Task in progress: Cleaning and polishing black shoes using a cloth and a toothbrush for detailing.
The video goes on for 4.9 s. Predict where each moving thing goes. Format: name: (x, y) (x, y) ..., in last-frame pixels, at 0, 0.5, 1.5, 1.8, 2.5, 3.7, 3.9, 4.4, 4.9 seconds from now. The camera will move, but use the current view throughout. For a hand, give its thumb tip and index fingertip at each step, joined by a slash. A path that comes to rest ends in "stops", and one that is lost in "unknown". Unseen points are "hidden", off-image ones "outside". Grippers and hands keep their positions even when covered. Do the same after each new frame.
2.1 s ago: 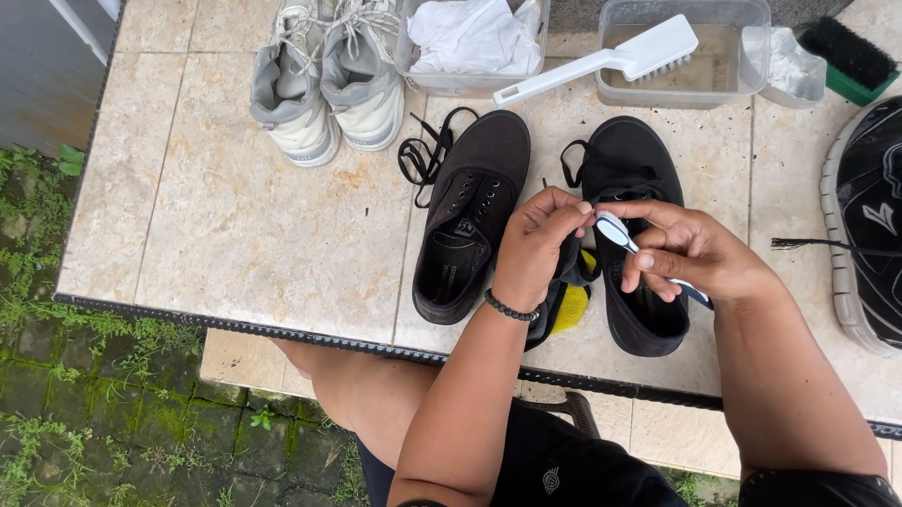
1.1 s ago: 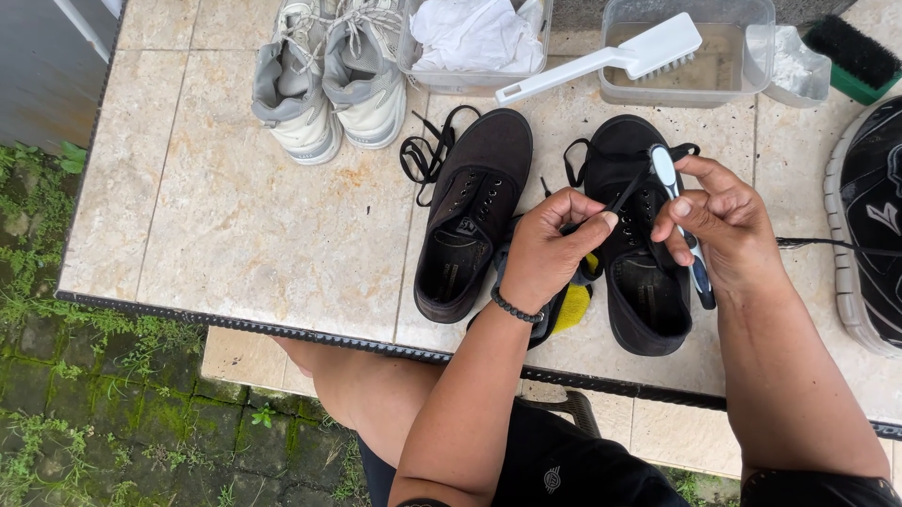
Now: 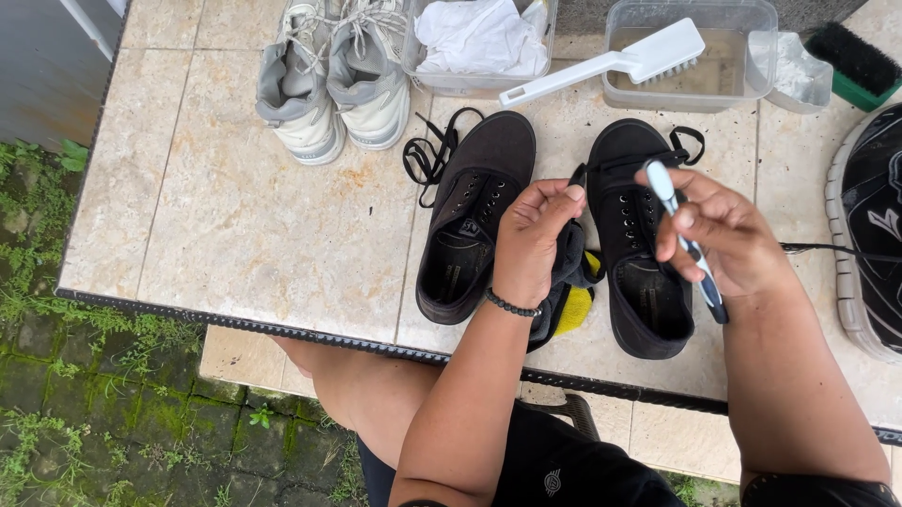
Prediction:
white and blue toothbrush: (688, 241) (699, 234) (669, 248) (663, 257) (668, 249) (665, 246) (664, 251) (668, 251) (689, 231)
black shoelace: (627, 163) (634, 179) (636, 186) (636, 191) (641, 193) (639, 188) (636, 191) (641, 194) (646, 189)
left hand: (578, 194)/(576, 191) (603, 207)/(600, 200) (615, 219)/(614, 215) (617, 223)/(617, 216) (613, 224)/(613, 220) (619, 210)/(616, 216) (621, 208)/(621, 213) (621, 214)/(622, 217) (609, 216)/(615, 221)
right hand: (672, 220)/(644, 178) (693, 215)/(658, 171) (662, 238)/(636, 196) (653, 253)/(616, 206) (656, 243)/(633, 205) (657, 235)/(638, 202) (656, 246)/(634, 199) (658, 248)/(626, 192) (684, 218)/(664, 169)

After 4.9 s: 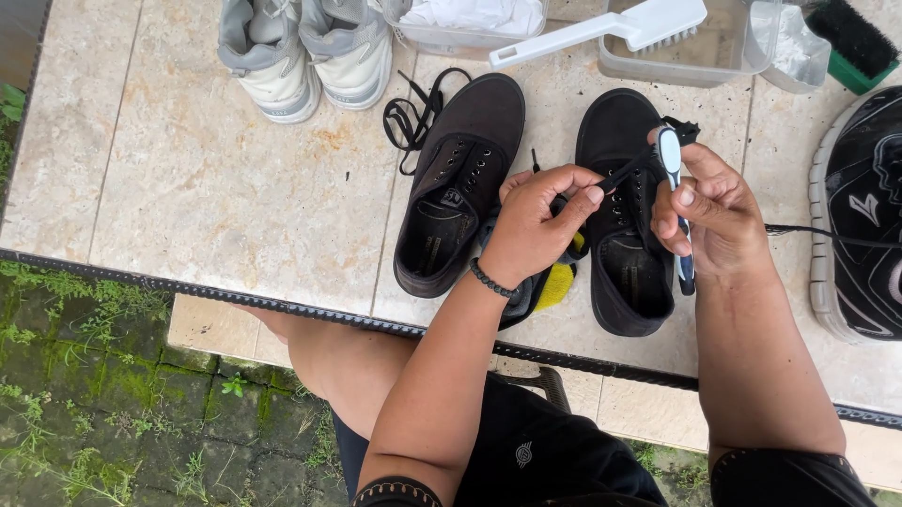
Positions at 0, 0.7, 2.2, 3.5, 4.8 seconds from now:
white and blue toothbrush: (678, 210) (658, 221) (683, 210) stops
left hand: (598, 191)/(604, 197) (623, 196)/(613, 173) (608, 195)/(609, 172) (606, 199)/(608, 182) (600, 185)/(597, 167)
right hand: (673, 196)/(657, 145) (651, 212)/(634, 170) (680, 191)/(667, 146) (667, 198)/(650, 167) (680, 193)/(666, 147)

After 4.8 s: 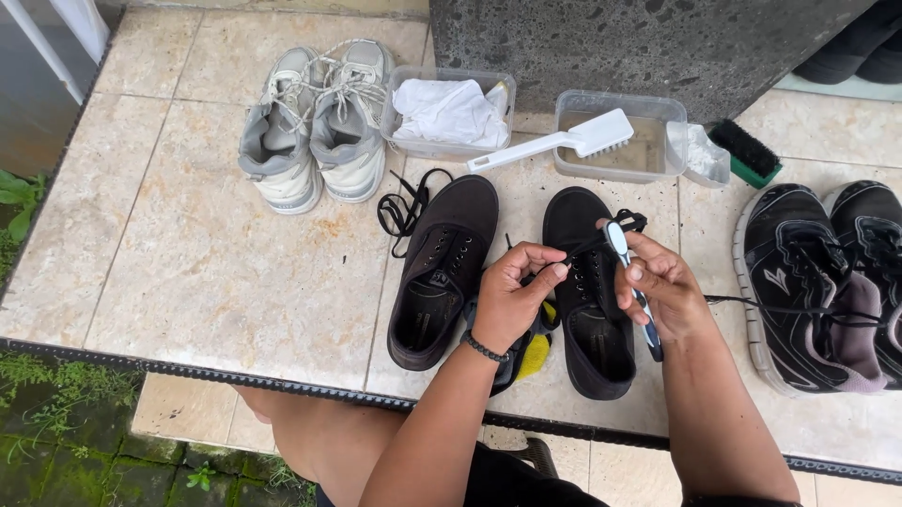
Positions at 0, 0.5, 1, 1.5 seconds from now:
black shoelace: (595, 242) (599, 246) (602, 236) (600, 222)
left hand: (565, 267)/(561, 253) (567, 269)/(564, 257) (557, 269)/(555, 259) (545, 266)/(548, 259)
right hand: (630, 272)/(615, 235) (613, 286)/(596, 238) (644, 258)/(635, 213) (639, 250)/(627, 208)

